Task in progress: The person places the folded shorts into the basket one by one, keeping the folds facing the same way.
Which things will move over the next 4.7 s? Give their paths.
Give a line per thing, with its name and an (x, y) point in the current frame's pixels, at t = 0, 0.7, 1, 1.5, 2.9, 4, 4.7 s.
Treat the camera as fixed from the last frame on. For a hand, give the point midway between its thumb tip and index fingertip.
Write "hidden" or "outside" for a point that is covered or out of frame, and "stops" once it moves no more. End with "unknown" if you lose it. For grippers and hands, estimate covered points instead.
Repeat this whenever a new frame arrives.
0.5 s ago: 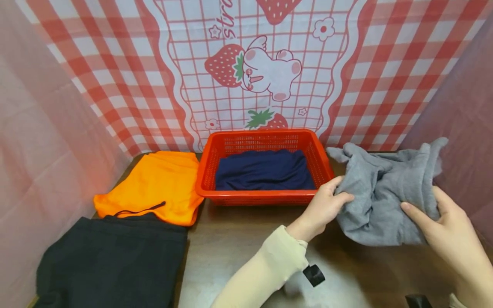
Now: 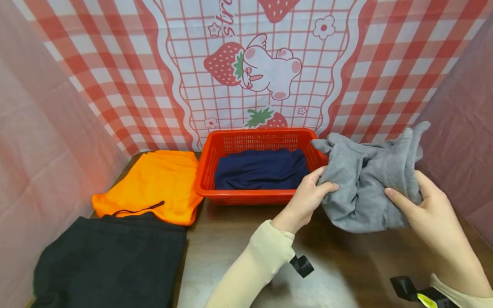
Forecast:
gray folded shorts: (370, 181) (354, 167) (345, 162) (332, 158) (292, 152) (270, 145) (267, 151)
left hand: (342, 175) (325, 162) (317, 156) (306, 149) (269, 138) (250, 137) (247, 141)
right hand: (392, 181) (373, 169) (364, 163) (352, 158) (314, 153) (292, 145) (291, 149)

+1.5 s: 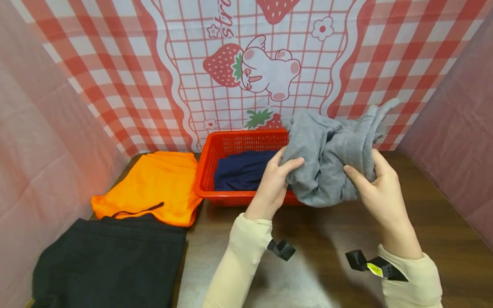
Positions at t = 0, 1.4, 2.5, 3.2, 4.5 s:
gray folded shorts: (331, 158) (291, 152) (269, 146) (267, 152) (265, 160)
left hand: (305, 149) (268, 139) (249, 138) (246, 141) (239, 151)
right hand: (351, 159) (313, 154) (291, 146) (290, 150) (292, 160)

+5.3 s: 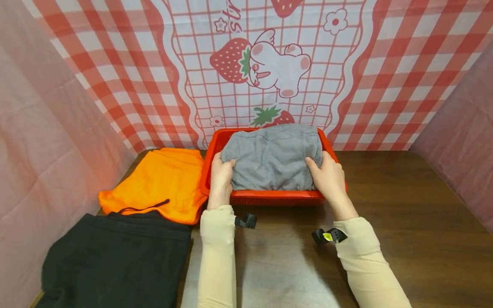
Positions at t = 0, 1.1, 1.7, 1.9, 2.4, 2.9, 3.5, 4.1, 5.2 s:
left hand: (236, 154) (250, 146) (258, 154) (258, 156) (260, 160) (262, 167) (264, 174) (268, 172) (265, 180)
right hand: (316, 157) (299, 147) (289, 150) (289, 150) (287, 153) (289, 159) (294, 164) (297, 169) (295, 175)

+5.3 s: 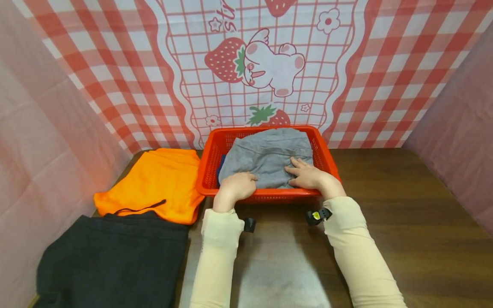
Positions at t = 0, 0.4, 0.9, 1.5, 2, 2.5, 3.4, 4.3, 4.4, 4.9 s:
left hand: (261, 179) (261, 177) (256, 174) (250, 167) (238, 159) (224, 155) (237, 177) (211, 198) (204, 199) (174, 207)
right hand: (290, 174) (291, 168) (300, 160) (294, 161) (278, 167) (270, 173) (255, 185) (244, 197) (243, 198) (228, 208)

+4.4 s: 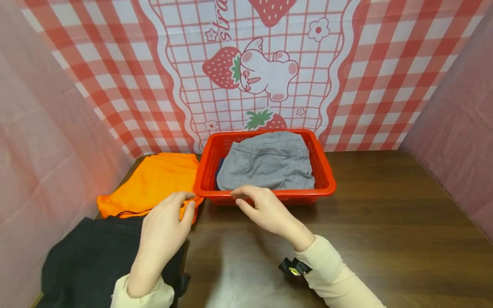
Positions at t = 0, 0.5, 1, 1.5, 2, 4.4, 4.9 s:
black folded shorts: (114, 262) (114, 262) (114, 262) (114, 262) (114, 262) (122, 255) (122, 258)
left hand: (200, 199) (173, 207) (148, 211) (110, 220) (96, 226) unknown
right hand: (238, 199) (224, 208) (216, 214) (210, 221) (202, 232) (177, 256) (175, 261)

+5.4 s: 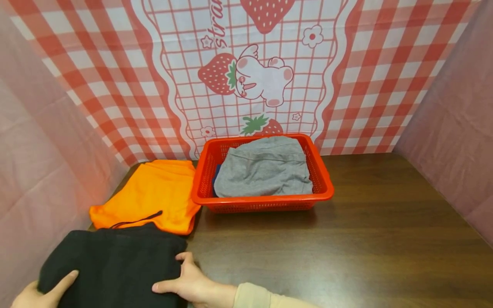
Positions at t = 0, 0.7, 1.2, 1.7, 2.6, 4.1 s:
black folded shorts: (113, 269) (110, 264) (105, 258) (108, 247) (123, 234) (177, 196)
right hand: (170, 268) (174, 256) (173, 247) (181, 231) (197, 210) (238, 175)

